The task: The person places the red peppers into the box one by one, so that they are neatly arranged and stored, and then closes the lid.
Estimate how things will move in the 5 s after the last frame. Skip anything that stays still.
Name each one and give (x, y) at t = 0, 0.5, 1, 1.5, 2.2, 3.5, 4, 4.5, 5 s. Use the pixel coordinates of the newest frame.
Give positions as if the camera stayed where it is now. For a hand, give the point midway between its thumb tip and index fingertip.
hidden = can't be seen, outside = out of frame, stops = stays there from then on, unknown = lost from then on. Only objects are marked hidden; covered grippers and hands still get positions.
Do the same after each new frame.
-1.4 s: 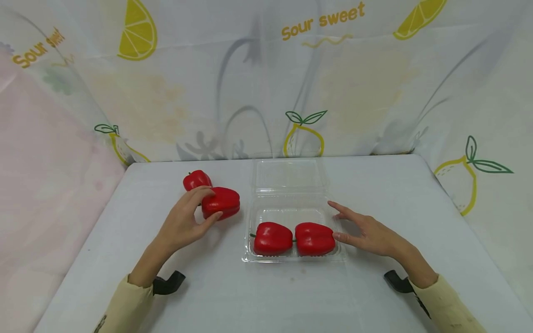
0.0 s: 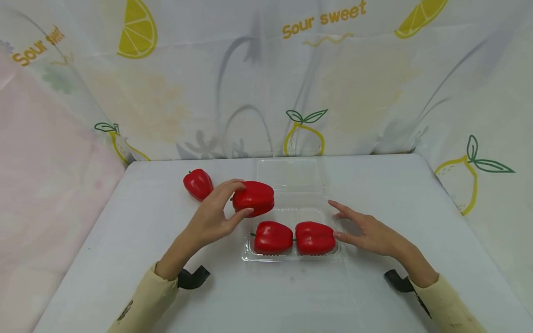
red bell pepper: (253, 198) (264, 196) (275, 197) (287, 201) (298, 205) (304, 204) (306, 204) stops
left hand: (243, 202) (254, 200) (266, 203) (278, 206) (292, 211) (300, 210) (302, 208) stops

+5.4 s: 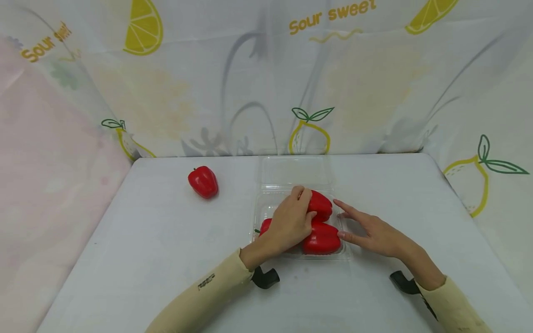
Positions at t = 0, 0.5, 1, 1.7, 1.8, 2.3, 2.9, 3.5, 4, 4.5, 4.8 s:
left hand: (311, 210) (312, 217) (311, 218) (303, 208) (300, 207) (284, 201) (260, 194) (236, 187) (218, 182) (204, 178) (203, 178)

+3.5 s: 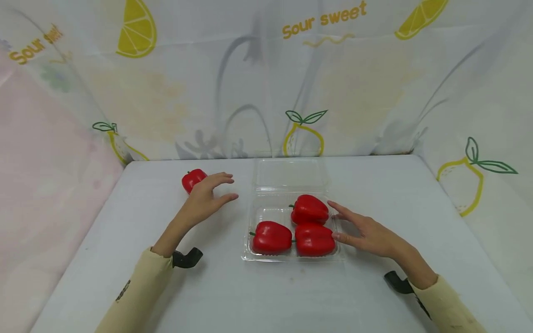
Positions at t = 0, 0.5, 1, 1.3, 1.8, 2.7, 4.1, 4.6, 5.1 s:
red bell pepper: (197, 184) (197, 184) (197, 184) (197, 184) (200, 185) (203, 187) (207, 189) (217, 191) (234, 195)
left hand: (231, 190) (212, 185) (199, 180) (197, 180) (196, 181) (195, 186) (198, 188) (207, 189) (223, 193)

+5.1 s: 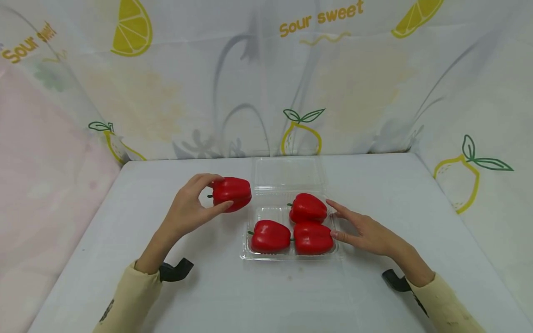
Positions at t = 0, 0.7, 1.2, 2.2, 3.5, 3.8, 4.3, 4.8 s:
red bell pepper: (232, 194) (256, 197) (264, 201) (270, 204) stops
left hand: (221, 192) (245, 197) (254, 200) (261, 206) (263, 205) (263, 204) (262, 203) (260, 200)

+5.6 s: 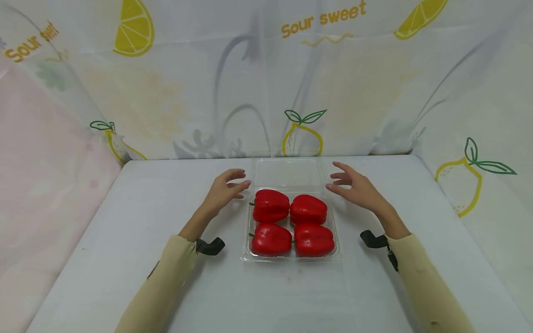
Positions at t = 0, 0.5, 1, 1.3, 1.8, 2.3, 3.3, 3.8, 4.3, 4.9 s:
red bell pepper: (308, 210) (308, 210) (308, 210) (308, 210) (308, 210) (308, 210) (308, 210) (308, 210) (306, 207) (302, 201)
clear plastic clamshell box: (291, 225) (291, 224) (289, 223) (289, 220) (288, 220) (289, 220) (288, 221) (289, 222) (289, 221) (286, 215)
left hand: (243, 178) (244, 178) (242, 174) (241, 174) (239, 187) (235, 203) (238, 235) (240, 235) (240, 235) (238, 229)
right hand: (326, 176) (325, 175) (324, 171) (325, 174) (329, 187) (333, 206) (331, 227) (330, 232) (329, 233) (327, 225)

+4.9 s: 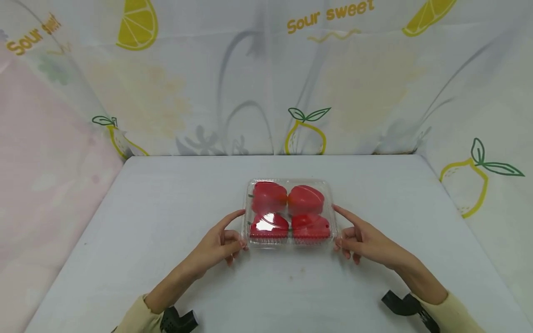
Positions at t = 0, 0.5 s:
red bell pepper: (306, 200) (301, 186)
red bell pepper: (269, 197) (266, 184)
clear plastic clamshell box: (289, 214) (285, 198)
left hand: (241, 227) (237, 212)
right hand: (331, 225) (324, 212)

